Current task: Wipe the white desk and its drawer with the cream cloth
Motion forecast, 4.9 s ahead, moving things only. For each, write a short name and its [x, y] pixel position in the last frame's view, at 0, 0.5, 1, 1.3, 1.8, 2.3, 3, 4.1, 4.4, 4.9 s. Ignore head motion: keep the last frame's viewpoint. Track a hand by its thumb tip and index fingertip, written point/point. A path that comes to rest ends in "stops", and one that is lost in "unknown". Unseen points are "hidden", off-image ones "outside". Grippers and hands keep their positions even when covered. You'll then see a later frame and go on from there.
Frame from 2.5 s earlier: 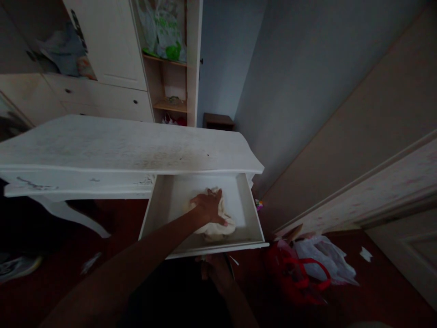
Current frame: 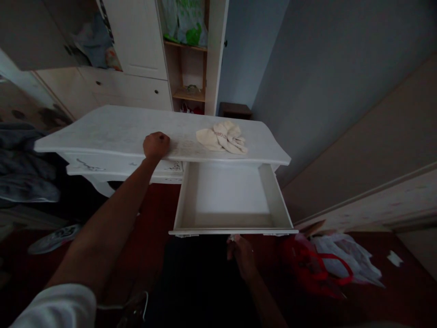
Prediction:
cream cloth: [223, 138] [223, 138] [223, 138] [223, 138] [223, 138] [223, 138] [210, 145] [191, 185] [213, 186] [251, 186]
white desk drawer: [231, 199] [231, 190] [230, 175] [229, 172] stops
right hand: [236, 234]/[226, 243] [237, 208]/[231, 216] [231, 177]/[227, 183] [229, 169]/[225, 174] [228, 165]/[224, 171] [225, 154]/[226, 155] [209, 151]/[214, 133] [188, 194]/[180, 179] [209, 192]/[202, 178] [249, 189]/[243, 177]

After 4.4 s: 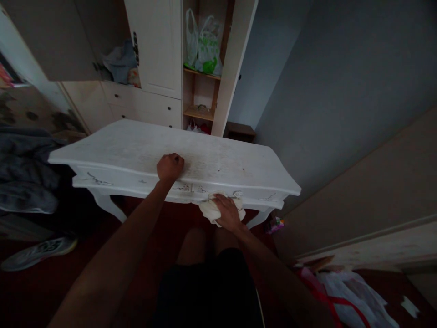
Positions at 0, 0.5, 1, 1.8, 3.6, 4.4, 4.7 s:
cream cloth: [220, 210] [259, 212] [254, 202] [209, 207] [254, 164] stops
right hand: [216, 217]/[211, 201] [258, 217]/[252, 202] [257, 203]/[265, 192] [214, 212]/[209, 197] [284, 161]/[284, 164] [289, 162]/[286, 166] [288, 163]/[285, 166]

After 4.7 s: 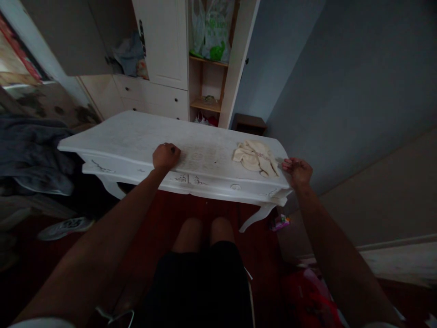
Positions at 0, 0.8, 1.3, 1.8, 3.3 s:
right hand: [294, 156]/[291, 160] [293, 158]/[290, 161] [293, 158]/[290, 161] [292, 158]/[290, 161] [237, 184]/[232, 185]

